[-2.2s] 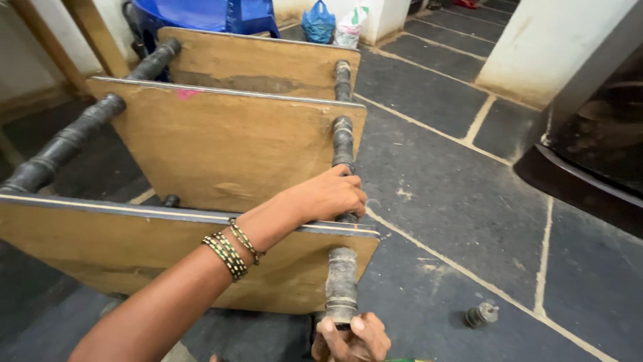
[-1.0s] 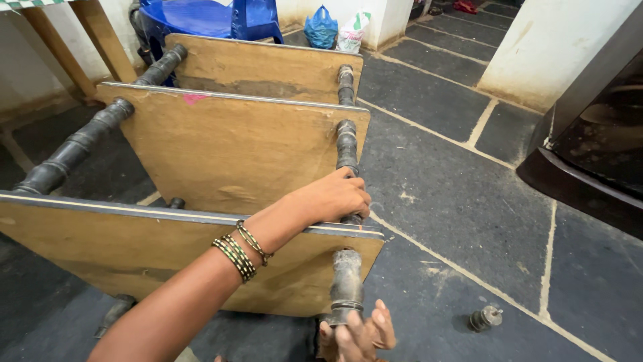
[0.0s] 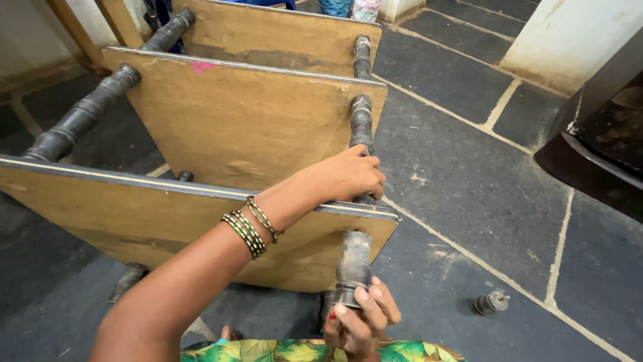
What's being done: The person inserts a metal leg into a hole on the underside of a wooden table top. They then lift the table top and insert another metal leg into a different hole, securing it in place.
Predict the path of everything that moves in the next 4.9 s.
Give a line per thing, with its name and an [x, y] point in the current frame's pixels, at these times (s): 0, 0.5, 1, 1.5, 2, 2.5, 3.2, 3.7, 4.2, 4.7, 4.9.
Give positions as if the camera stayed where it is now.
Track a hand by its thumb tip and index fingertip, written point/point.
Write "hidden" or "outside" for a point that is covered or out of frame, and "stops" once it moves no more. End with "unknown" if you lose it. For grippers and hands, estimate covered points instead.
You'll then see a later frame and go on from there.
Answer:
three-tier wooden table: [253, 126] [242, 127] [227, 135] [230, 132] [230, 130] stops
short grey metal leg: [354, 269] [355, 274] [359, 288] [358, 285] [358, 279] [356, 284] [360, 271] [349, 273] stops
right hand: [331, 309]/[339, 306] [335, 303]/[374, 307] [341, 315]/[364, 297] [371, 297]/[388, 276] [374, 297]/[350, 289] [346, 300]/[385, 278] [391, 299]/[354, 274] [343, 306]/[359, 292] [345, 300]/[361, 287] [344, 298]/[368, 290] [338, 289]/[373, 301]

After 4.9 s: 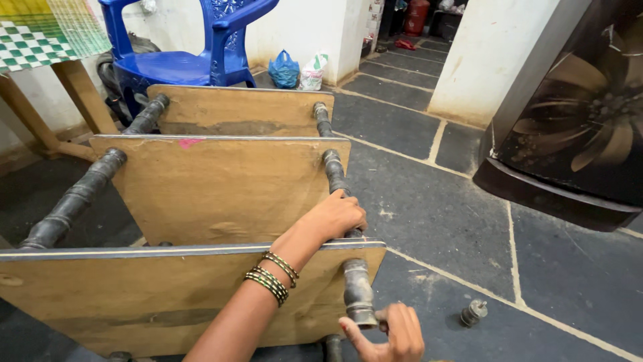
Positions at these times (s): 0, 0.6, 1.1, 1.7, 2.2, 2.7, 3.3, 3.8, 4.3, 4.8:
three-tier wooden table: [229, 193] [231, 194] [232, 194] [233, 195] [250, 197] [256, 194] [253, 193] [263, 189] [265, 179] [258, 190]
left hand: [350, 229]/[358, 233] [356, 230]/[360, 235] [353, 235]/[360, 239] [340, 235]/[357, 226] [247, 239]/[202, 219] [267, 247]/[200, 220] [253, 228]/[253, 241] stops
right hand: [346, 319]/[378, 323] [374, 314]/[355, 320] [382, 313]/[346, 326] [396, 308]/[373, 318] [368, 261]/[364, 240] [365, 257]/[362, 240] [362, 257]/[362, 246] [358, 265]/[357, 254] [351, 169]/[361, 152] [340, 149]/[342, 143]

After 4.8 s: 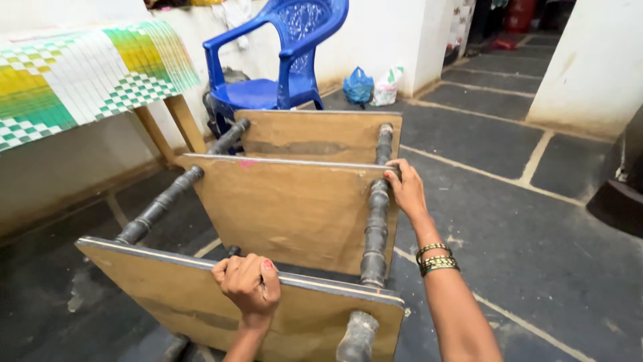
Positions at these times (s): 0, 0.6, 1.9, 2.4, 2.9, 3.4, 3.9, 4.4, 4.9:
three-tier wooden table: [291, 216] [299, 219] [309, 230] [310, 227] [303, 223] [300, 239] [312, 272] [327, 230] [338, 206]
short grey metal leg: [357, 339] [357, 339] [357, 339] outside outside outside outside outside [335, 330]
left hand: [268, 260]/[268, 275] [253, 266]/[255, 281] outside/[215, 331] [277, 343]/outside outside/[323, 358] outside/[296, 361] outside/[296, 349] [331, 361]/outside [334, 345]/outside
right hand: [390, 174]/[392, 167] [394, 181]/[399, 173] [393, 192]/[400, 184] [391, 193]/[396, 183] [387, 204]/[390, 192] [391, 214]/[391, 184] [383, 276]/[350, 251] [377, 285]/[349, 262] [348, 278]/[340, 264]

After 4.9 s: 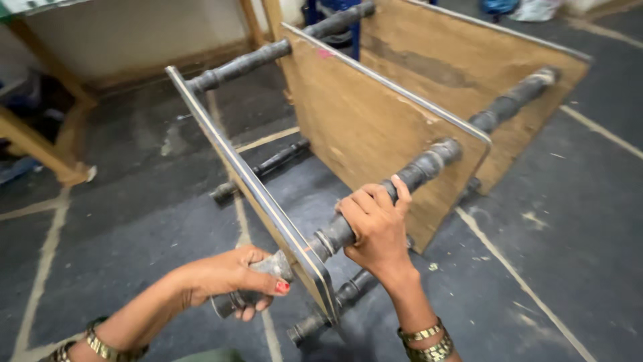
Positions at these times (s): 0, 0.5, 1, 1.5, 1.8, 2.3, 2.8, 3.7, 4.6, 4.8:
three-tier wooden table: [372, 141] [382, 143] [382, 143] [378, 147] [380, 143] [381, 143] [383, 143] [388, 143] stops
short grey metal leg: [253, 284] [258, 279] [249, 294] [257, 296] [262, 287] [258, 284] [260, 285] [248, 300] stops
left hand: [287, 286]/[275, 293] [282, 300]/[272, 271] [275, 297]/[268, 306] [289, 304]/[277, 303] [280, 299]/[258, 285] [277, 280]/[256, 286] [281, 297]/[258, 263] [260, 276]/[263, 296] [270, 292]/[257, 299] [267, 284]/[261, 299]
right hand: [348, 228]/[340, 209] [345, 231]/[336, 219] [343, 227]/[333, 214] [342, 227]/[334, 216] [347, 229]/[338, 222] [345, 228]/[340, 222] [348, 233]/[338, 224] [348, 229]/[342, 224] [355, 231]/[354, 230] [354, 227]/[347, 222]

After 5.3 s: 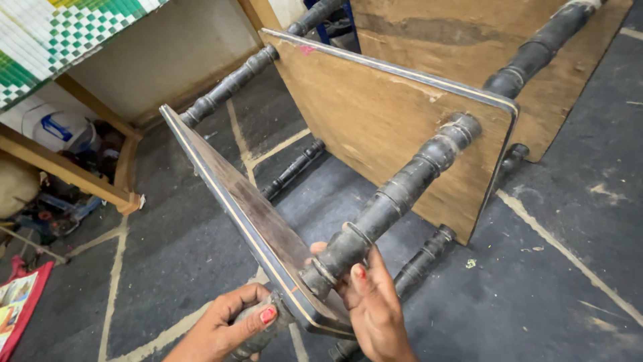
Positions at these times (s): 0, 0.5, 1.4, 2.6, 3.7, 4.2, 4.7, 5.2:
three-tier wooden table: [382, 129] [370, 129] [378, 125] [380, 128] [370, 129] stops
short grey metal leg: [256, 326] [257, 314] [270, 325] [269, 316] [269, 309] [269, 311] [260, 325] [267, 311]
left hand: [273, 308]/[279, 310] [284, 314]/[275, 311] [280, 307]/[290, 319] [297, 314]/[283, 309] [297, 323]/[266, 304] [297, 319]/[275, 295] [259, 305]/[283, 334] [281, 331]/[265, 283]
right hand: [359, 269]/[346, 232] [352, 264]/[342, 235] [356, 263]/[346, 236] [352, 263]/[338, 237] [348, 269]/[342, 233] stops

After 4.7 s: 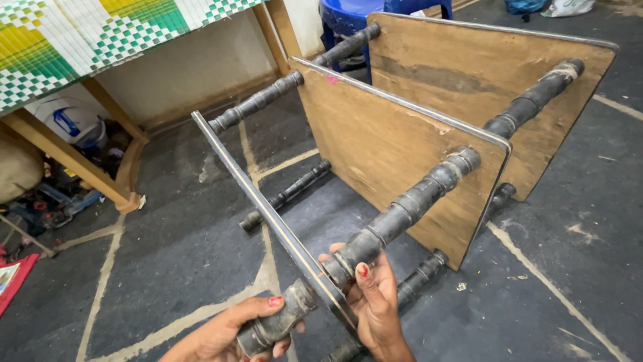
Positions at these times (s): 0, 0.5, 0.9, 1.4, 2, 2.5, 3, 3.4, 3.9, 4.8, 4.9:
left hand: [278, 299]/[297, 329] [294, 327]/[280, 283] [275, 301]/[289, 307] [286, 307]/[290, 328] [301, 330]/[279, 292] [291, 320]/[291, 301] [290, 307]/[295, 336] [289, 309]/[290, 334] [297, 321]/[299, 320] [285, 296]/[293, 302] [282, 292]/[304, 321]
right hand: [362, 267]/[356, 242] [361, 268]/[353, 242] [361, 267]/[355, 242] [362, 268]/[355, 242] [362, 270]/[355, 239] [362, 268]/[356, 241] [360, 268]/[354, 246] [424, 242]/[378, 201] [404, 208]/[399, 212] stops

